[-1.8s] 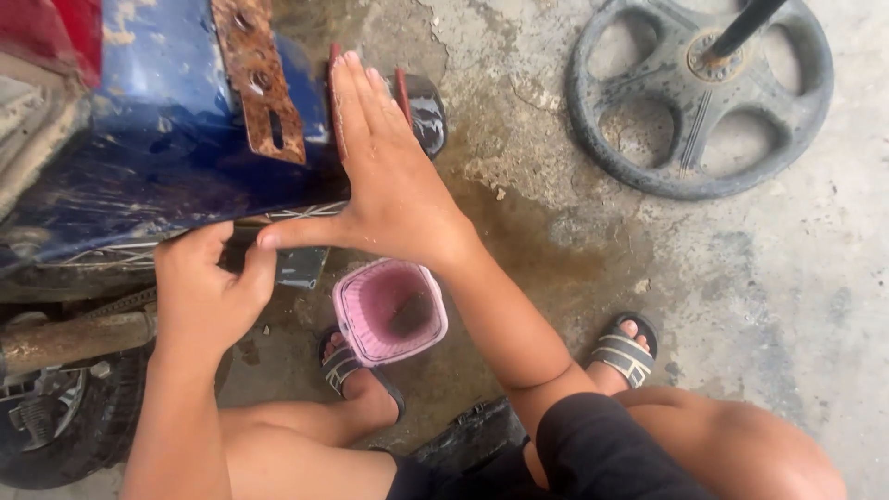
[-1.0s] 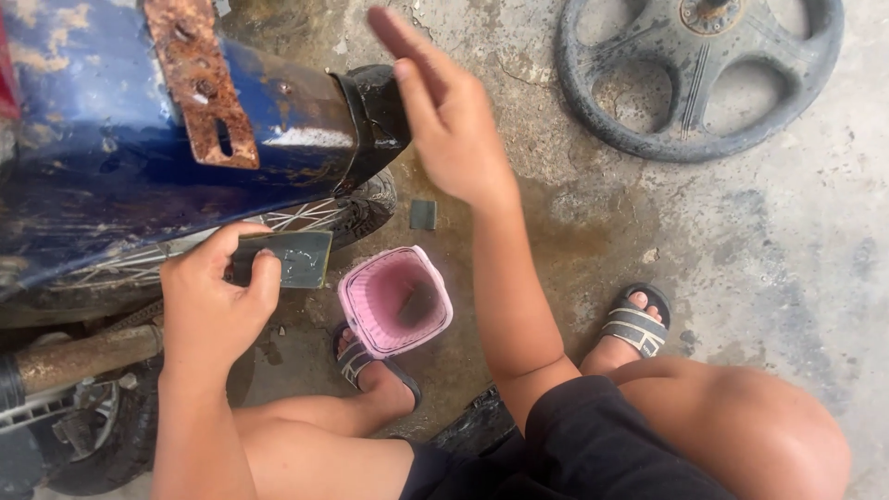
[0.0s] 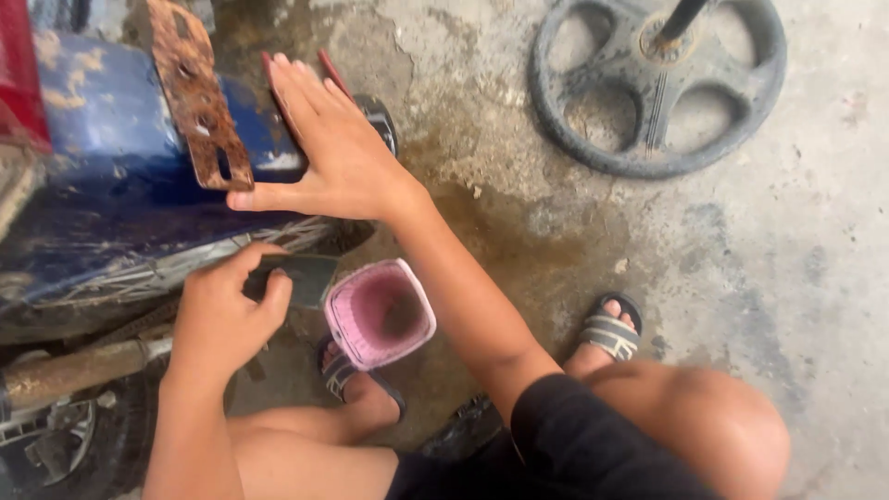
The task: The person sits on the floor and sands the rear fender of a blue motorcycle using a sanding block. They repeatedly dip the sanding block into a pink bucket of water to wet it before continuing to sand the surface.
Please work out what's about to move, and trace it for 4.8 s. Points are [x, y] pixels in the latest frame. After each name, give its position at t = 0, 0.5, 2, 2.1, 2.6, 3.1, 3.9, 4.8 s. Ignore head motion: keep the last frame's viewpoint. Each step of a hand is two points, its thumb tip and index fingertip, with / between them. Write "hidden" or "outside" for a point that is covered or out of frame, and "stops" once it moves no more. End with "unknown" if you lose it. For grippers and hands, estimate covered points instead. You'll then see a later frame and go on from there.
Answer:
red sanding block: [308, 100] [313, 137] [313, 153] [316, 141] [328, 140] [329, 143] [301, 179] [298, 169]
dark folded sandpaper sheet: [296, 278] [257, 297] [196, 334] [191, 335] [211, 322] [214, 317] [227, 326] [232, 322]
left hand: [272, 279]/[281, 256] [220, 280]/[240, 272] [155, 323]/[183, 306] [153, 323]/[180, 306] [162, 307]/[189, 299] [169, 304]/[196, 296] [183, 312]/[208, 305] [188, 310]/[216, 300]
right hand: [237, 228]/[267, 63] [245, 270]/[268, 86] [210, 280]/[292, 110] [209, 281]/[292, 104] [217, 272]/[290, 99] [232, 272]/[291, 111] [228, 267]/[267, 130] [280, 210]/[258, 141]

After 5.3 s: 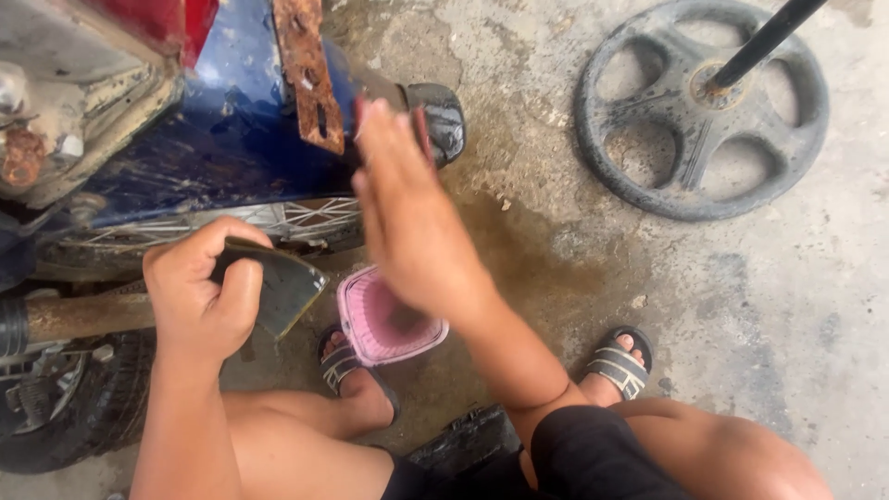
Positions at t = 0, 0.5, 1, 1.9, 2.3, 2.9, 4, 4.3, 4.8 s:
red sanding block: [393, 142] [400, 139] [393, 104] [373, 99] [368, 84] [389, 93] [396, 98] [384, 117] [387, 121]
dark folded sandpaper sheet: [279, 285] [282, 277] [273, 281] [262, 279] [261, 278] [281, 280] [266, 278] [267, 264] [274, 273]
left hand: [240, 268]/[266, 262] [244, 259]/[270, 251] [234, 262]/[259, 248] [226, 249]/[246, 244] [230, 240]/[246, 243] [240, 250]/[263, 243] [240, 248]/[251, 240] [253, 243]/[256, 236] [253, 236]/[262, 235]
right hand: [360, 180]/[364, 112] [363, 172]/[373, 102] [279, 232]/[363, 68] [249, 229]/[352, 55] [238, 235]/[343, 49] [265, 218]/[361, 42] [248, 252]/[355, 64] [250, 260]/[353, 73] [259, 257]/[350, 71]

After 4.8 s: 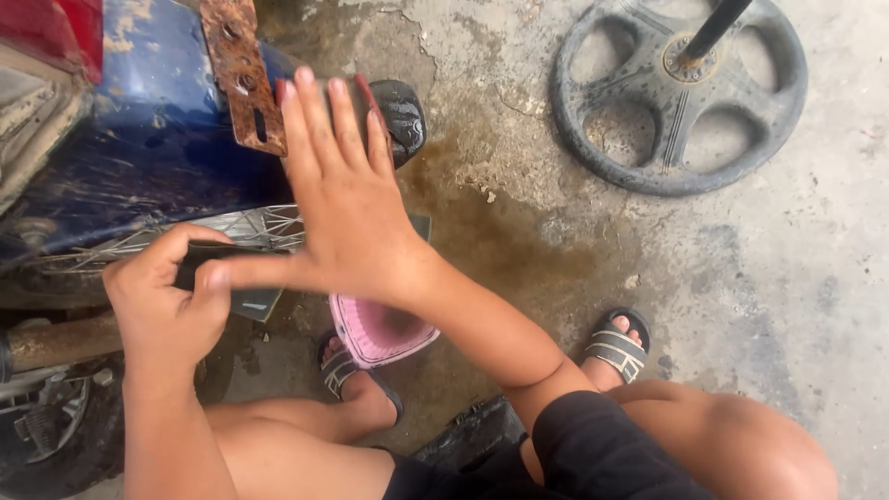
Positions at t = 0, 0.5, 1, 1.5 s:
red sanding block: [333, 122] [345, 124] [342, 122] [346, 103]
left hand: [216, 248]/[228, 247] [201, 265]/[225, 245] stops
right hand: [218, 268]/[289, 75] [232, 254]/[305, 77] [228, 262]/[295, 80] [236, 234]/[299, 67]

